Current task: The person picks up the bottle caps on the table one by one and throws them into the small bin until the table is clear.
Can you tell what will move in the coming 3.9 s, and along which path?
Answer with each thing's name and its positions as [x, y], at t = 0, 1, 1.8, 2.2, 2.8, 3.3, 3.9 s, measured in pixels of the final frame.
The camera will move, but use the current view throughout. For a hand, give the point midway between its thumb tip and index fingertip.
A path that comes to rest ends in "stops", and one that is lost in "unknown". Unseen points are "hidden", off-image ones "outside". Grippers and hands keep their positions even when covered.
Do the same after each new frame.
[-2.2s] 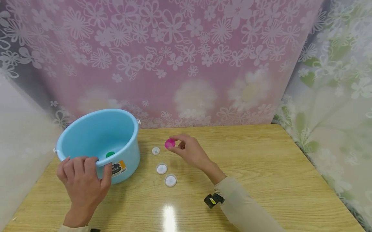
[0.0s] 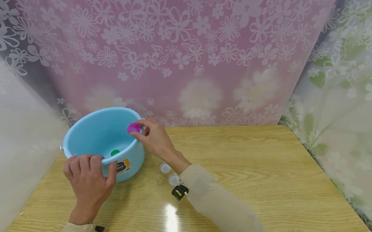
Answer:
right hand: [138, 129] [159, 132] [175, 172] [177, 181] stops

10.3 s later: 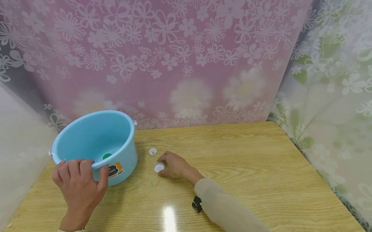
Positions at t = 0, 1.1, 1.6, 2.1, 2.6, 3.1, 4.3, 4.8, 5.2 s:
large white bottle cap: [159, 168] [158, 154] [153, 130] [129, 123] [117, 133] [118, 137] hidden hidden hidden
right hand: [163, 168] [162, 154] [158, 130] [135, 124] [122, 135] [123, 137] [127, 137] [145, 130] [152, 136]

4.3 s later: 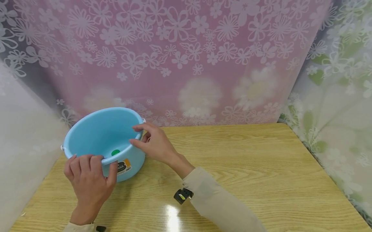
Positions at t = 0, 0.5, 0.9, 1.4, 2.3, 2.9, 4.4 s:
small white bottle cap: [160, 150] [160, 150] [160, 150] [159, 149] [160, 149] [160, 150] [149, 108]
right hand: [136, 135] [154, 128] [160, 134] [163, 144] [163, 149] [163, 149] [152, 108]

